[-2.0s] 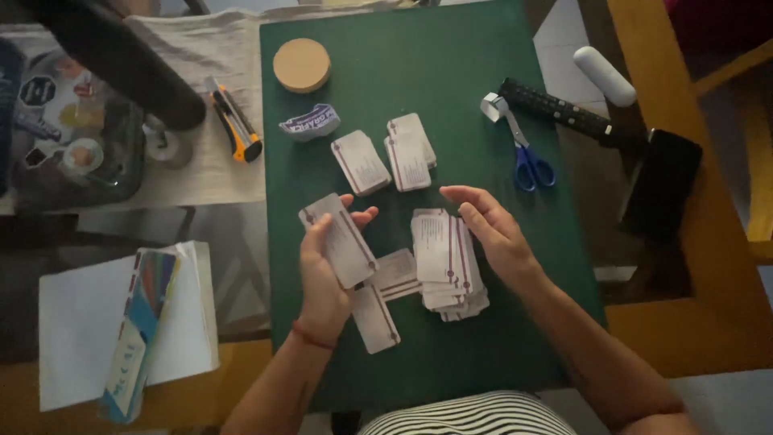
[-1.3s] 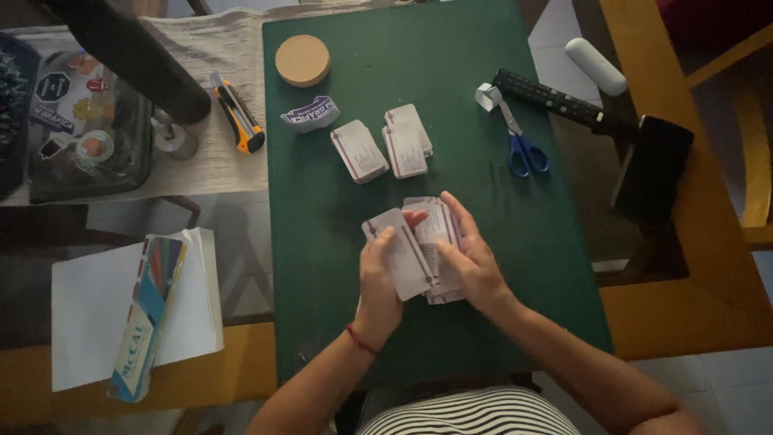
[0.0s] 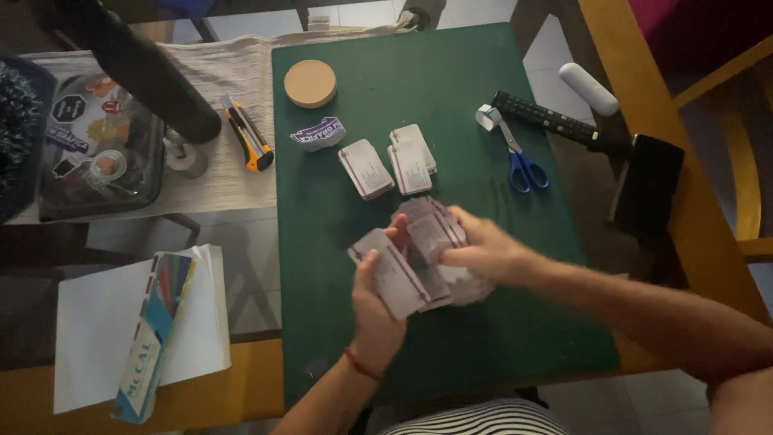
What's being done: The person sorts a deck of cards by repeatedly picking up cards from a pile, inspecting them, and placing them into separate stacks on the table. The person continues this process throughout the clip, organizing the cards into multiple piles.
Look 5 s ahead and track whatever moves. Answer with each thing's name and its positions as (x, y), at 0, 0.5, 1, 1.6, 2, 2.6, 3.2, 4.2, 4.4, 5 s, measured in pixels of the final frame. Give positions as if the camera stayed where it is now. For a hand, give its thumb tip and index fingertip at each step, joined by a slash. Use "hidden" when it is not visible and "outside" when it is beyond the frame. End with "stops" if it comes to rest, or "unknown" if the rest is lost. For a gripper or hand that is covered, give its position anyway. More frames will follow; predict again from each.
thick stack of white and purple cards: (437, 245) (427, 217) (429, 210) (479, 190) (502, 161) stops
small deck of white and purple cards: (389, 273) (389, 255) (426, 261) (382, 237) (358, 218) (337, 222) (342, 222) (351, 227) (356, 227) (401, 248)
white card with purple stripe: (384, 309) (384, 309) (384, 309) (384, 309) (384, 309) (389, 306) (444, 269) stops
white card with purple stripe: (434, 283) (434, 283) (434, 283) (434, 283) (413, 288) (428, 309) (427, 294) (446, 246) stops
left hand: (375, 255)/(399, 227) (382, 235)/(395, 202) (424, 240)/(412, 200) (372, 212)/(395, 201) (351, 192)/(373, 181) (328, 200)/(349, 183) (335, 200)/(357, 185) (343, 203)/(363, 190) (349, 204)/(371, 192) (411, 240)/(422, 220)
right hand: (439, 259)/(430, 232) (441, 238)/(431, 183) (437, 247)/(430, 201) (469, 182)/(484, 150) (409, 291)/(401, 270) (389, 299)/(383, 292) (441, 296)/(398, 257) (464, 221)/(485, 201) (473, 217)/(477, 142) (462, 194)/(486, 157)

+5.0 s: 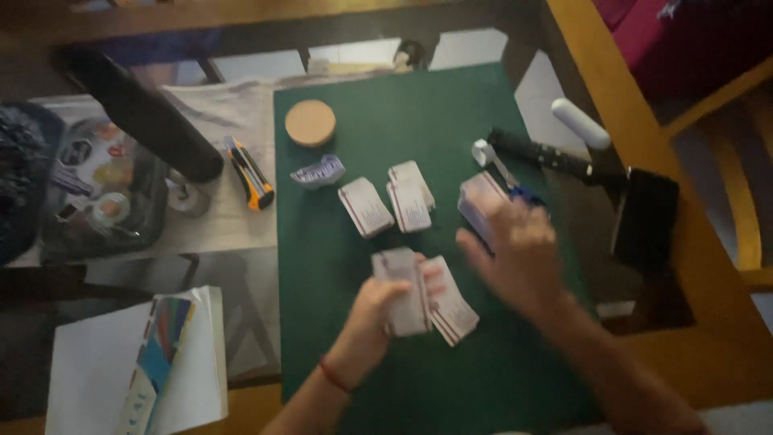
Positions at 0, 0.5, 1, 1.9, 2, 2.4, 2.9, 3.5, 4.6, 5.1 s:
small deck of white and purple cards: (402, 291) (418, 304) (409, 302) (418, 303) (422, 304) (389, 294) (418, 301) (409, 300) (392, 296) (406, 295)
left hand: (412, 285)/(422, 261) (443, 307)/(448, 296) (416, 287)/(424, 280) (437, 302)/(445, 297) (448, 302)/(459, 296) (382, 254)/(411, 269) (433, 291)/(441, 280) (423, 286)/(436, 275) (403, 267)/(408, 267) (416, 283)/(423, 271)
right hand: (462, 236)/(484, 200) (443, 305)/(431, 265) (449, 293)/(441, 265) (448, 297)/(437, 270) (438, 303)/(430, 290) (452, 282)/(439, 269) (445, 291)/(445, 272) (446, 300)/(436, 264) (456, 281)/(444, 274) (448, 286)/(440, 268)

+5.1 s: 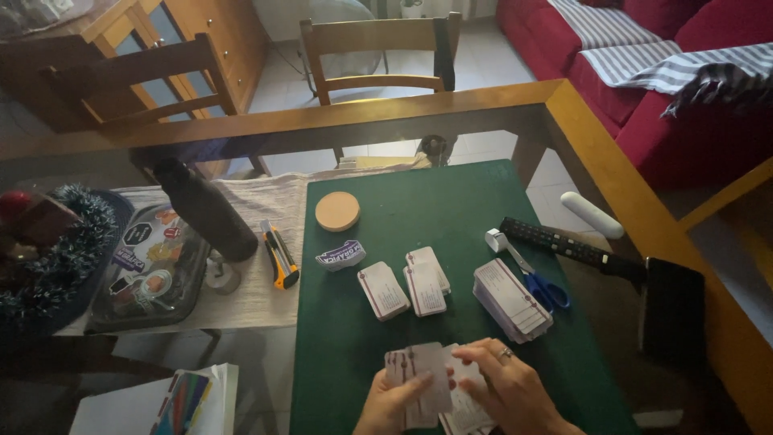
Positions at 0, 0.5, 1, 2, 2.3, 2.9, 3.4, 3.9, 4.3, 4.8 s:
small deck of white and purple cards: (419, 382) (415, 388) (400, 371) (394, 375) (408, 380) (414, 389) (401, 377) (421, 393) (420, 391) (399, 371)
left hand: (429, 369)/(437, 357) (430, 360)/(437, 356) (398, 349)/(410, 338) (394, 347)/(411, 339) (413, 353)/(426, 347) (439, 372)/(442, 363) (398, 358)/(416, 339) (441, 376)/(448, 369) (429, 368)/(440, 364) (404, 349)/(416, 339)
right hand: (461, 374)/(454, 355) (468, 372)/(464, 358) (467, 372)/(460, 361) (470, 370)/(458, 363) (452, 379)/(451, 358) (459, 394)/(454, 386) (457, 392)/(449, 346) (446, 411)/(450, 373) (454, 400)/(448, 351) (477, 374)/(468, 373)

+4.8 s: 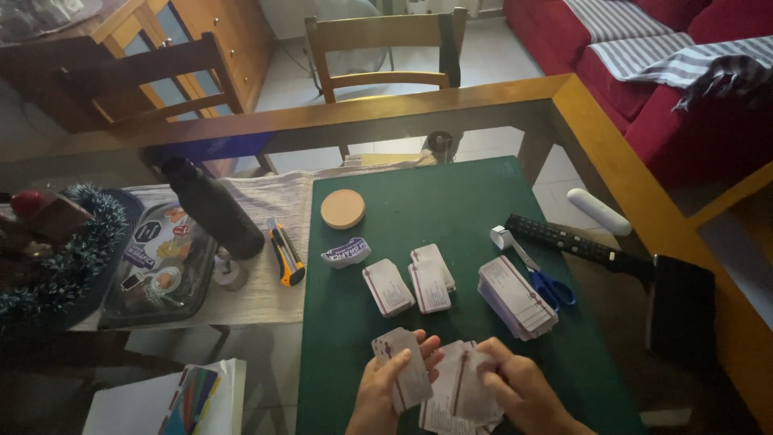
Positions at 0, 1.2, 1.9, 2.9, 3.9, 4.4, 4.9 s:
small deck of white and purple cards: (403, 367) (424, 380) (404, 367) (404, 376) (424, 382) (445, 395) (447, 386)
left hand: (408, 346)/(421, 336) (432, 379)/(445, 358) (417, 347)/(421, 348) (405, 342)/(427, 345) (446, 368)/(453, 377) (467, 405)/(454, 375) (457, 391)/(471, 385)
right hand: (481, 371)/(472, 370) (468, 374)/(462, 357) (468, 386)/(460, 346) (473, 373)/(463, 363) (468, 374)/(466, 369) (463, 392)/(460, 390) (468, 377)/(464, 374)

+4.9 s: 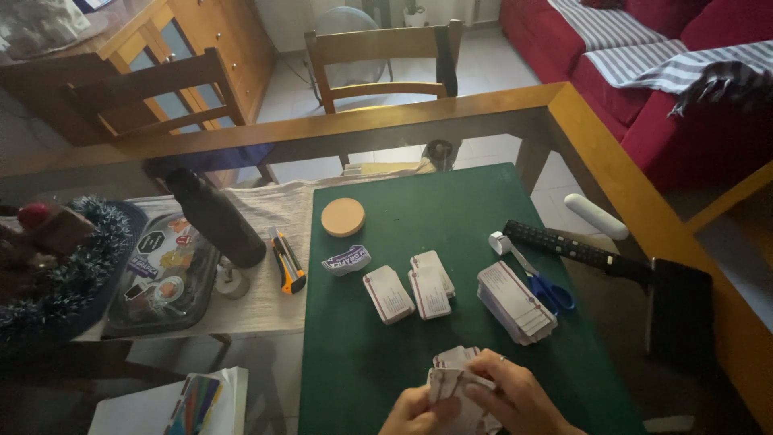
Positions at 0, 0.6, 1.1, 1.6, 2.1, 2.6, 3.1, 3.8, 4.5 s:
small deck of white and purple cards: (448, 391) (406, 365) (431, 382) (420, 376) (432, 385) (419, 377) (421, 377) (447, 390) (416, 373)
left hand: (458, 396)/(472, 391) (404, 354)/(420, 347) (439, 373)/(445, 361) (426, 358)/(429, 355) (440, 375)/(446, 372) (420, 355)/(431, 357) (422, 361)/(433, 361) (447, 382)/(459, 384) (423, 356)/(433, 358)
right hand: (469, 382)/(465, 380) (469, 388)/(459, 373) (479, 369)/(466, 352) (475, 374)/(467, 367) (473, 372)/(467, 357) (473, 375)/(470, 371) (465, 380)/(471, 379) (475, 374)/(476, 371) (474, 376)/(463, 363)

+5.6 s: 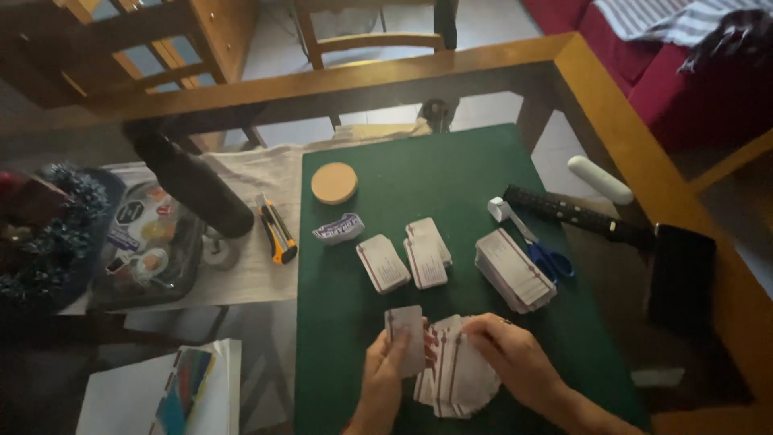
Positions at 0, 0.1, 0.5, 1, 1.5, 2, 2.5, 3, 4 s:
small deck of white and purple cards: (406, 340) (415, 346) (433, 360) (415, 350) (419, 351) (445, 371) hidden hidden hidden
short uneven stack of white cards: (426, 253) (426, 253) (426, 253) (426, 253) (426, 253) (426, 253) (426, 253) (426, 253) (433, 271)
left hand: (405, 324)/(424, 321) (416, 333)/(430, 340) (447, 357)/(449, 358) (416, 335)/(428, 330) (418, 333)/(432, 333) (451, 360)/(452, 359) (434, 344)/(438, 330) (452, 363)/(452, 344) (451, 372)/(452, 356)
right hand: (473, 339)/(462, 338) (461, 347)/(453, 340) (461, 359)/(460, 353) (468, 341)/(460, 341) (463, 341)/(467, 345) (462, 355)/(460, 356) (471, 348)/(465, 327) (448, 291)/(435, 259) (431, 272)/(420, 244)

